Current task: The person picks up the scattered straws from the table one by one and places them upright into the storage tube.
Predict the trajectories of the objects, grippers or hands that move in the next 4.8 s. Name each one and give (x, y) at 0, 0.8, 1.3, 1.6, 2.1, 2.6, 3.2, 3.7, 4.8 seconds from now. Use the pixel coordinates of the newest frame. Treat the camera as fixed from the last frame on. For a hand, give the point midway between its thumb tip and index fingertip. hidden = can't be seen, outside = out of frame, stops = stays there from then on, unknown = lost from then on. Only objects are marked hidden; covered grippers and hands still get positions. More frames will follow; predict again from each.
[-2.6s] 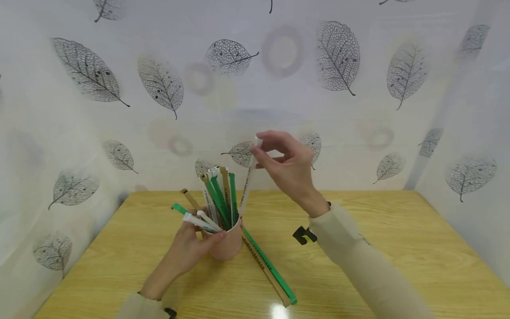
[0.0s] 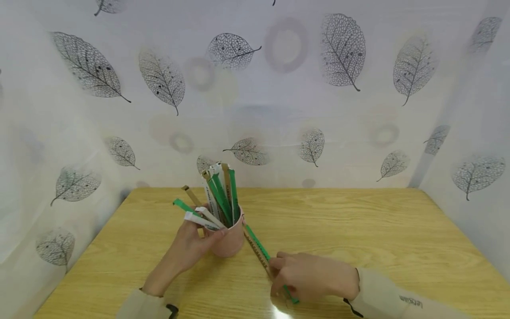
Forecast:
brown wrapped straw: (264, 263) (290, 241) (298, 214) (289, 204) (273, 186) (252, 176) (238, 189) (237, 202) (237, 207)
green wrapped straw: (269, 260) (296, 250) (303, 253) stops
right hand: (280, 292) (283, 264) (285, 206) (284, 188) (270, 161) (252, 147) (235, 156) (232, 176) (236, 187)

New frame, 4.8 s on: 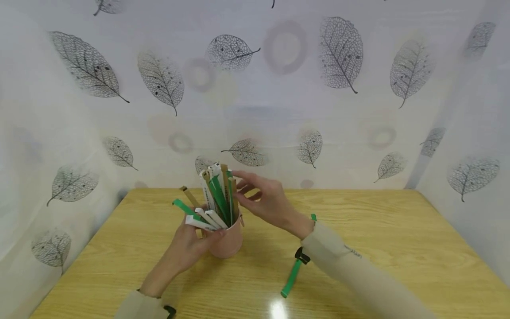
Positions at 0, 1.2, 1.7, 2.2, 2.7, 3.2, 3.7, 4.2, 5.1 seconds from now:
green wrapped straw: (301, 254) (303, 252) (300, 247) (285, 220) (268, 203) (246, 179) (234, 193) (235, 203) (236, 208)
right hand: (234, 187) (285, 287) (276, 274) (266, 217) (259, 182) (246, 157) (230, 164) (233, 181) (233, 191)

